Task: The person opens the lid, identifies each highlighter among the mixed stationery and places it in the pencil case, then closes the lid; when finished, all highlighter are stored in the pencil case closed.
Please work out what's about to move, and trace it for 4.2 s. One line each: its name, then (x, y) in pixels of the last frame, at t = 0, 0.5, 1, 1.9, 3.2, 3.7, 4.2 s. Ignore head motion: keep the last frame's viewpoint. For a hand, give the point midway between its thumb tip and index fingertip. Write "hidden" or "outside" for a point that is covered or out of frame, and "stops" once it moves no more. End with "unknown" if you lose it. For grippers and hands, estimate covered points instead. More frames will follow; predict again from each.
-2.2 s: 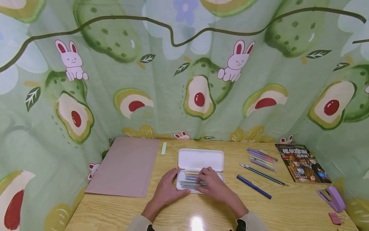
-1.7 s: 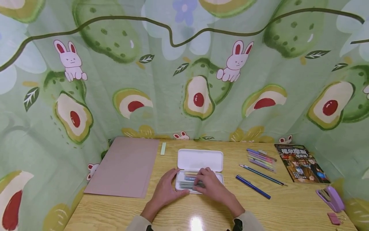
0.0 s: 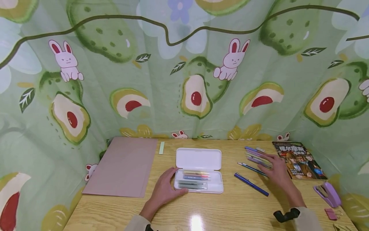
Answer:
blue-violet highlighter: (259, 164) (260, 164) (259, 164) (233, 168) (192, 182) stops
right hand: (258, 160) (259, 164) (259, 164) (232, 167) (195, 183) (212, 171) (247, 158)

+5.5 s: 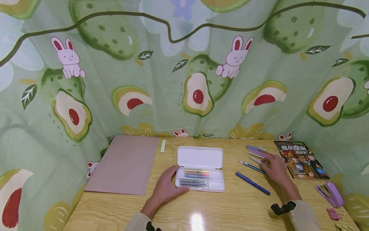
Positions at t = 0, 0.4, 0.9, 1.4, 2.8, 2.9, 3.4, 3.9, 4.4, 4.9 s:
pale yellow highlighter: (261, 161) (259, 160) (249, 163) (209, 170) (199, 171) stops
yellow highlighter: (259, 157) (259, 157) (259, 157) (259, 157) (259, 157) (259, 157) (259, 157) (259, 158) (256, 160) (245, 164)
right hand: (259, 163) (258, 161) (246, 162) (212, 170) (229, 161) (236, 159) (260, 156) (260, 160) (258, 161) (245, 164)

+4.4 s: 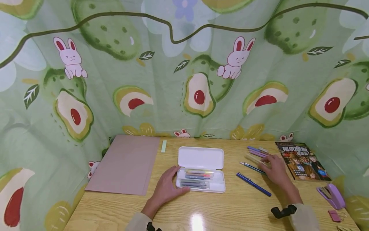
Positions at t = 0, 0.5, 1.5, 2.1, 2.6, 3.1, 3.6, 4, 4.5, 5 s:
yellow highlighter: (257, 161) (246, 164) (194, 181) stops
purple-pink highlighter: (261, 155) (261, 155) (261, 155) (261, 155) (261, 155) (261, 155) (261, 159) (261, 161) (260, 162) (244, 163)
right hand: (259, 162) (246, 165) (198, 181) (204, 175) (237, 161) (258, 155) (261, 159) (262, 162) (261, 163) (244, 164)

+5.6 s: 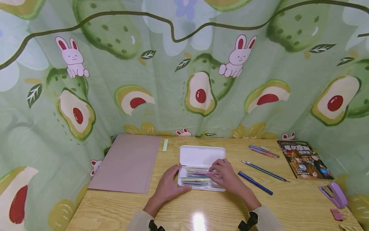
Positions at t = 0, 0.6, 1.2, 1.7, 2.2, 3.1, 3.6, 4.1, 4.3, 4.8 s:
pink highlighter: (264, 153) (264, 153) (264, 153) (263, 152) (262, 152) (257, 159) (242, 166) (208, 175) (201, 175) (201, 174)
right hand: (209, 173) (204, 172) (226, 159) (249, 153) (262, 154) (258, 159) (242, 166) (213, 175) (205, 175) (206, 170)

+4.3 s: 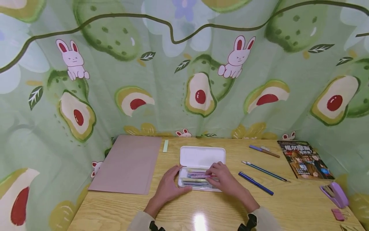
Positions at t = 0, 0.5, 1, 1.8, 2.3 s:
white pencil case: (202, 169) (202, 169) (202, 169) (202, 177) (202, 178)
right hand: (206, 176) (206, 171) (226, 150) (221, 170) (222, 173)

